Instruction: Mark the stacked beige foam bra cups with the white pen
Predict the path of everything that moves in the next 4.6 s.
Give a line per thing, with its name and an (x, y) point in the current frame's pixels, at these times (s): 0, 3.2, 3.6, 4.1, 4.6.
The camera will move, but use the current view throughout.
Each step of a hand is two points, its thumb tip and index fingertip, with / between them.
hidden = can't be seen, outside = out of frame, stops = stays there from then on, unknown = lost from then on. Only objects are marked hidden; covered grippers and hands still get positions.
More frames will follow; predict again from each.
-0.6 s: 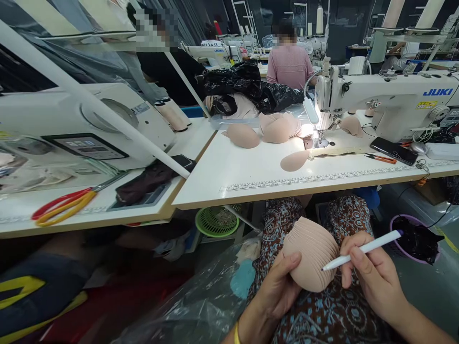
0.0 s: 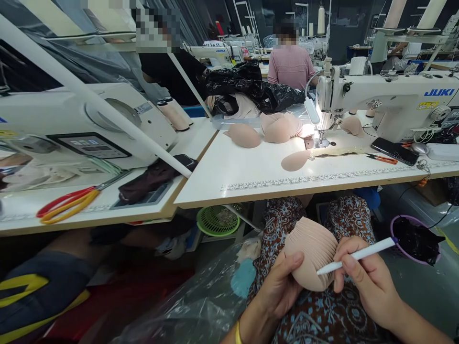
white pen: (356, 256) (305, 102) (285, 124) (267, 131) (268, 138)
stack of beige foam bra cups: (311, 254) (285, 150) (278, 157) (275, 154) (278, 152)
loose pile of beige foam bra cups: (280, 126) (274, 133) (276, 136) (269, 135) (272, 143)
left hand: (302, 254)/(307, 227) (288, 137)/(283, 130) (278, 148)/(279, 140) (275, 142)/(274, 134) unknown
right hand: (346, 257)/(336, 267) (304, 173)/(296, 168) (299, 175)/(287, 168) (291, 167)/(278, 161) (292, 162)/(280, 163)

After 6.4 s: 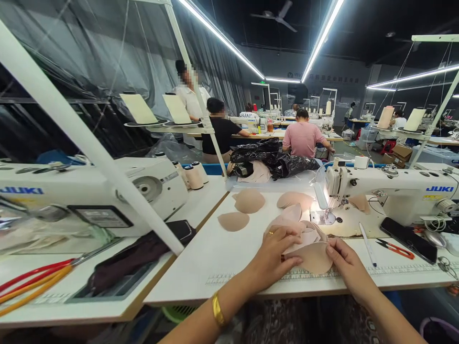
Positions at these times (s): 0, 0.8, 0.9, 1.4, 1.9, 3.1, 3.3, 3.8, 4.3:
beige foam bra cup: (312, 258) (240, 249) (243, 243) (242, 252) (242, 252) (242, 252) hidden hidden hidden
beige foam bra cup: hidden hidden hidden hidden hidden (303, 257) (237, 246) (241, 251) (241, 251)
left hand: (298, 259)/(301, 244) (234, 253)/(231, 254) (235, 256)/(229, 253) (284, 276)/(293, 252) (281, 266)/(287, 251) (270, 264)/(268, 274) (234, 257)/(220, 266) (269, 273)/(273, 253) (290, 254)/(289, 258)
right hand: (326, 246)/(326, 257) (321, 253)/(316, 254) (321, 255)/(317, 255) (327, 251)/(318, 239) (318, 240)/(314, 246) (335, 241)/(331, 243) (362, 237)/(360, 238) (351, 259)/(349, 255) (334, 278)/(329, 252)

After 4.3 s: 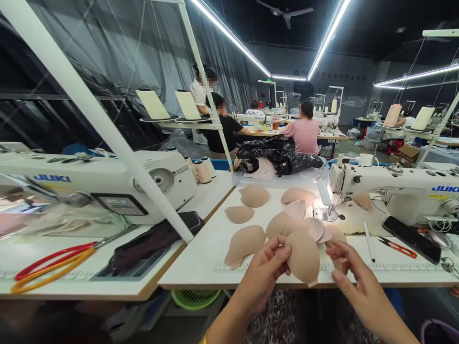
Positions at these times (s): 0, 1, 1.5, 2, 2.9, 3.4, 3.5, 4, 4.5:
beige foam bra cup: hidden (304, 234) (285, 244) (289, 245) (372, 242) (341, 258) (335, 256) (305, 269) (246, 245)
left hand: (292, 247)/(291, 252) (297, 237)/(294, 239) (276, 242)/(273, 241) (274, 258)/(270, 254) (344, 241)/(335, 241) unknown
right hand: (335, 272)/(330, 247) (334, 249)/(329, 236) (307, 249)/(295, 229) (307, 232)/(304, 225) (386, 242)/(384, 233) (351, 263)/(347, 249) (348, 264)/(342, 250) (330, 267)/(326, 252) (320, 235)/(313, 240)

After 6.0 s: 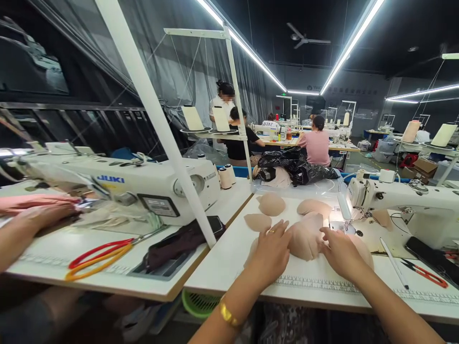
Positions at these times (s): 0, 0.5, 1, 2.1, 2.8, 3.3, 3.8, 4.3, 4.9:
beige foam bra cup: hidden hidden hidden hidden hidden hidden (319, 239) (333, 264) (318, 265)
left hand: (282, 250)/(292, 232) (300, 242)/(311, 228) (300, 249)/(307, 238) (299, 239)/(307, 239) (248, 239)/(254, 236) (295, 246)/(313, 232) (318, 238)/(314, 240) (323, 257)/(315, 236) (320, 252)/(314, 246)
right hand: (323, 243)/(319, 234) (334, 249)/(328, 236) (336, 256)/(326, 242) (334, 260)/(330, 258) (374, 260)/(367, 258) (373, 269)/(372, 258) (353, 272)/(349, 252) (342, 273)/(337, 256) (335, 270)/(332, 247)

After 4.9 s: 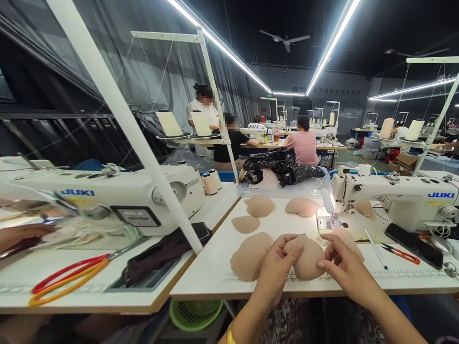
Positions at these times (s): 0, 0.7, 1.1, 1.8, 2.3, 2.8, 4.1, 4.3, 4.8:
white pen: (375, 247) (375, 247) (375, 247) (375, 247) (375, 247) (375, 247) outside outside outside
stack of beige foam bra cups: (346, 245) (346, 245) (346, 245) (346, 245) (345, 249) (314, 276) outside outside outside
beige foam bra cup: (305, 257) (298, 257) (308, 271) (259, 249) stops
left hand: (304, 244)/(300, 240) (290, 247)/(284, 248) (305, 280)/(301, 282) (246, 247)/(236, 251) (239, 247)/(227, 244) (307, 294)/(311, 291) outside outside outside
right hand: (320, 260)/(318, 240) (362, 239)/(366, 239) (325, 267)/(317, 266) (351, 249)/(350, 237) (351, 240)/(349, 229) (321, 295)/(312, 275) outside outside outside

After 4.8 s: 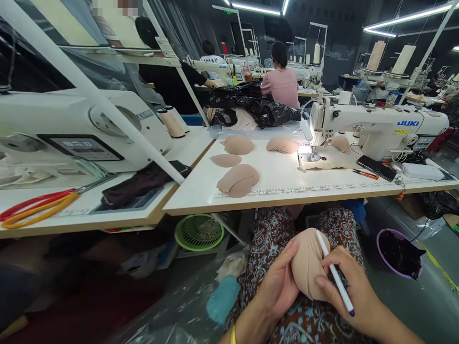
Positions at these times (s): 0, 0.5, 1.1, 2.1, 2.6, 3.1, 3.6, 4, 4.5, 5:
white pen: (335, 272) (339, 264) (330, 223) hidden hidden hidden (359, 239) (359, 242) stops
stack of beige foam bra cups: (311, 264) (306, 262) (320, 273) hidden hidden hidden (302, 268) (305, 272) stops
left hand: (299, 239)/(309, 235) (296, 239)/(297, 230) (304, 250)/(316, 244) unknown
right hand: (323, 281)/(324, 275) (322, 264)/(320, 257) (343, 234)/(330, 227) unknown

